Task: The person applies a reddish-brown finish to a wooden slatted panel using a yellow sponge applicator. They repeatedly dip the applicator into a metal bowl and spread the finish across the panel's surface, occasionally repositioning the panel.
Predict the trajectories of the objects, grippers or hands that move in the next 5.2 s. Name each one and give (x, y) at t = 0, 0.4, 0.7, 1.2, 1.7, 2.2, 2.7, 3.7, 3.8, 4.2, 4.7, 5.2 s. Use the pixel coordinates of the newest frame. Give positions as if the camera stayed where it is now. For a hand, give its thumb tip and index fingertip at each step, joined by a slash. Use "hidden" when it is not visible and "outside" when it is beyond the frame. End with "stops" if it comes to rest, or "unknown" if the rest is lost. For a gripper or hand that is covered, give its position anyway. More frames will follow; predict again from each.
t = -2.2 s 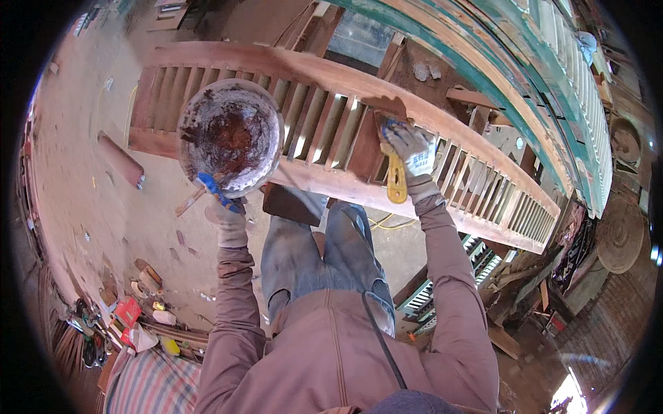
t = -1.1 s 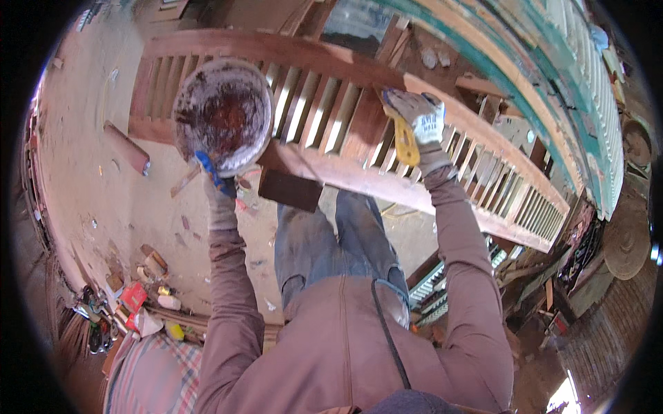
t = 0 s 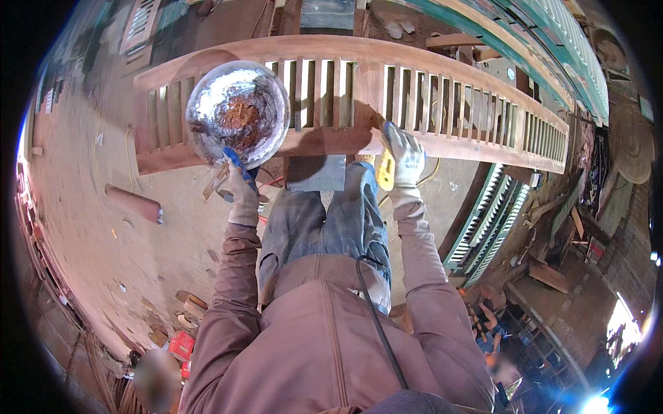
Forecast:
metal bowl of reddish-brown paste: (237, 115) (239, 114) (238, 113) (226, 123) (264, 185) (276, 209) (251, 211) (165, 219) (165, 220) (156, 210) (153, 201) (150, 201)
yellow-handled scraper: (385, 162) (372, 171) (374, 181) (369, 166) (287, 205) (275, 214) (287, 213) (173, 188) (175, 192) (176, 167) (169, 181) (166, 108)
thin wooden-handled tool: (214, 183) (216, 184) (216, 180) (195, 184) (239, 255) (254, 267) (218, 248) (156, 262) (156, 263) (148, 253) (144, 244) (141, 245)
left hand: (226, 154)/(233, 143) (226, 154)/(236, 142) (228, 152)/(239, 142) (207, 161)/(223, 143) (260, 238)/(245, 223) (270, 253)/(257, 241) (234, 238)/(224, 223) (159, 247)/(164, 237) (158, 248)/(163, 238) (151, 237)/(155, 228) (147, 229)/(152, 218) (143, 229)/(149, 218)
right hand: (384, 140)/(388, 125) (370, 152)/(370, 138) (371, 156)/(367, 142) (371, 147)/(370, 135) (288, 212)/(288, 203) (281, 239)/(282, 232) (272, 227)/(264, 213) (167, 175)/(163, 162) (170, 178)/(166, 166) (169, 162)/(164, 150) (164, 165)/(159, 153) (159, 102)/(153, 94)

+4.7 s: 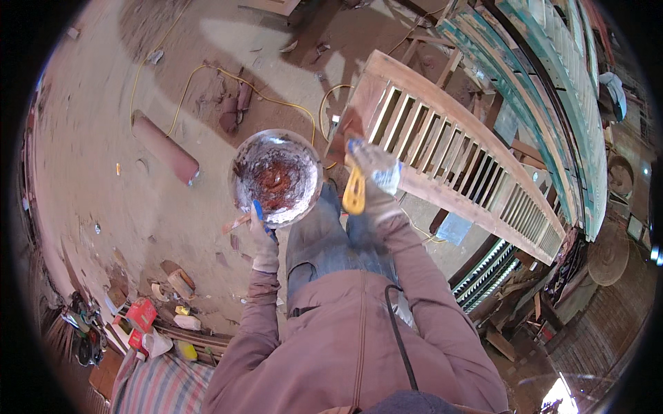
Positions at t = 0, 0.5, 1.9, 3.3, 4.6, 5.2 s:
yellow-handled scraper: (354, 181) (391, 110) (355, 162) (419, 216) (441, 223) (447, 231)
thin wooden-handled tool: (236, 223) (226, 220) (228, 216) (222, 227) (225, 229) (234, 232)
right hand: (353, 160)/(355, 145) (383, 96)/(381, 83) (352, 139)/(346, 126) (419, 196)/(422, 186) (438, 205)/(443, 194) (449, 213)/(452, 203)

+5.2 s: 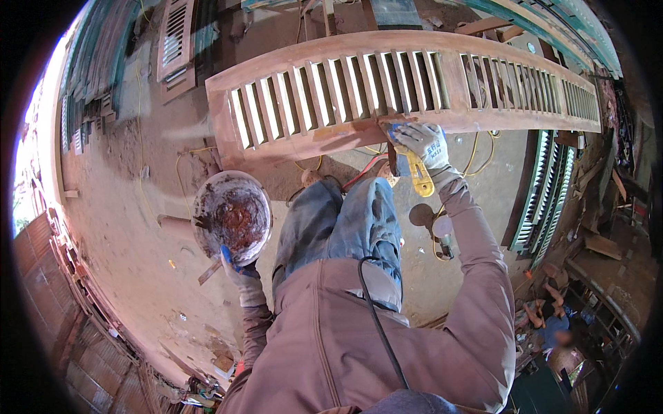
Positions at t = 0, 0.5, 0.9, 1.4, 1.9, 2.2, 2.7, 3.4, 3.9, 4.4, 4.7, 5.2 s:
metal bowl of reddish-brown paste: (232, 217) (237, 215) (244, 215) (261, 219) (248, 239) (240, 235) (225, 229) (219, 224) (204, 195) (188, 107) (188, 110) (189, 116)
yellow-handled scraper: (413, 166) (433, 168) (437, 170) (445, 176) (342, 177) (360, 185) (440, 134) (296, 195) (335, 191) (313, 106) (318, 104) (295, 106)
thin wooden-handled tool: (209, 272) (214, 272) (223, 274) (243, 281) (239, 295) (230, 289) (210, 282) (206, 278) (196, 249) (187, 160) (192, 159) (194, 160)
left hand: (223, 250)/(226, 237) (228, 250)/(231, 236) (237, 250)/(239, 235) (254, 256)/(256, 241) (248, 274)/(246, 259) (237, 269)/(237, 255) (222, 264)/(222, 250) (215, 258)/(216, 245) (201, 226)/(207, 210) (187, 138)/(195, 128) (190, 137)/(197, 132) (192, 137)/(201, 128)
right hand: (402, 145)/(396, 133) (417, 151)/(413, 137) (421, 155)/(416, 142) (425, 158)/(418, 148) (337, 158)/(323, 150) (350, 165)/(339, 154) (428, 131)/(428, 118) (287, 178)/(280, 164) (316, 173)/(309, 156) (303, 88)/(292, 79) (302, 85)/(292, 79) (286, 88)/(276, 83)

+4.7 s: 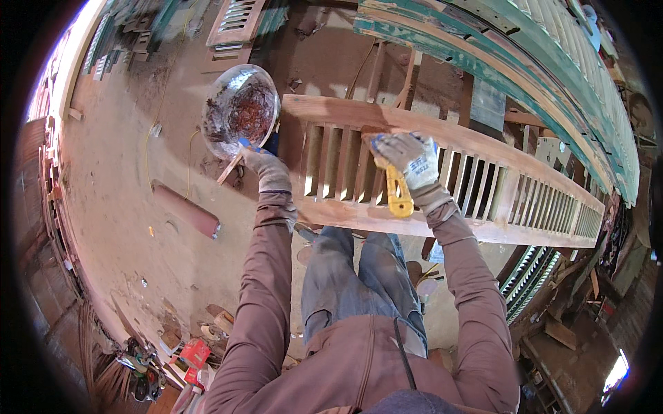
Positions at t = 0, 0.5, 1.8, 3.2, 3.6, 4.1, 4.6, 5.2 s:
metal bowl of reddish-brown paste: (240, 111) (239, 116) (237, 116) (247, 156) (344, 183) stops
yellow-handled scraper: (394, 181) (371, 173) (359, 167) (483, 198) (474, 196) (499, 209) (499, 195) (505, 188)
thin wooden-handled tool: (229, 169) (229, 169) (231, 173) (237, 236) (316, 251) (316, 247) stops
left hand: (233, 143)/(243, 140) (236, 143)/(247, 135) (235, 145)/(247, 136) (255, 196)/(256, 175) (337, 223)/(337, 207) (333, 221)/(329, 205) (338, 218)/(332, 201) (335, 217)/(333, 200)
right hand: (384, 153)/(377, 142) (368, 150)/(360, 139) (349, 141)/(339, 133) (477, 172)/(481, 161) (474, 174)/(473, 165) (496, 187)/(503, 178) (498, 177)/(500, 169) (501, 170)/(500, 162)

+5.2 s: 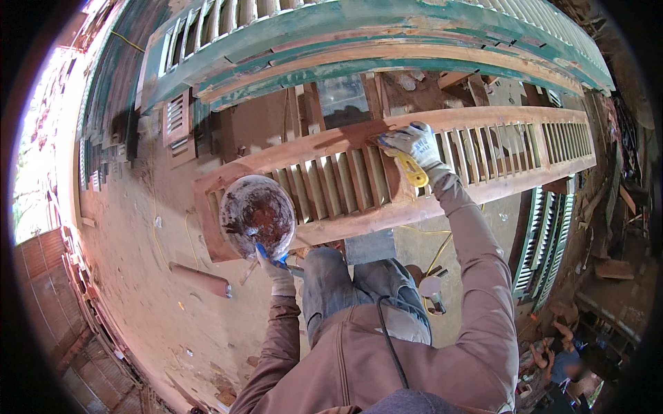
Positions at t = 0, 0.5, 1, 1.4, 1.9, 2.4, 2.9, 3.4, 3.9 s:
metal bowl of reddish-brown paste: (257, 218) (258, 217) (258, 213) (258, 206) (276, 229) (306, 229) (337, 251) (335, 250) (278, 255)
yellow-handled scraper: (407, 164) (418, 163) (424, 223) (419, 250) (420, 290) (433, 309) (454, 309) (450, 264) (460, 264)
thin wooden-handled tool: (250, 271) (248, 271) (246, 264) (245, 249) (236, 255) (260, 238) (294, 252) (291, 258) (245, 281)
left hand: (256, 249)/(258, 236) (256, 248)/(257, 236) (256, 239)/(260, 227) (259, 229)/(264, 219) (258, 249)/(265, 238) (276, 239)/(289, 229) (314, 255)/(317, 248) (316, 264)/(320, 251) (270, 274)/(256, 261)
right hand: (392, 149)/(386, 141) (404, 149)/(402, 138) (417, 218)/(416, 203) (404, 254)/(415, 239) (420, 296)/(420, 281) (438, 320)/(436, 302) (459, 317)/(456, 296) (417, 318)/(427, 284) (425, 358)/(437, 303)

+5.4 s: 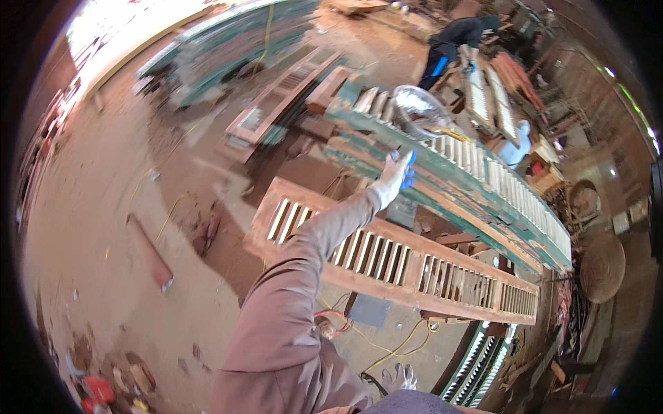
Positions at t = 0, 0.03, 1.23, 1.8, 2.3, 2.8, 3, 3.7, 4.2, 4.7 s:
left hand: (403, 149)/(394, 151) (400, 165)/(398, 167) (148, 268)/(152, 269) (147, 234)/(149, 239) (186, 144)/(187, 148) (224, 118)/(225, 121) (250, 102)/(250, 106) (325, 65)/(324, 69) (339, 59)/(335, 62) (349, 68)/(343, 67)
right hand: (381, 374)/(398, 364) (382, 373)/(399, 364) (250, 228)/(253, 221) (247, 237)/(256, 241) (264, 92)/(273, 86) (336, 66)/(345, 65) (343, 78)/(347, 82) (383, 49)/(386, 48) (371, 48)/(371, 49) (366, 58)/(366, 60)

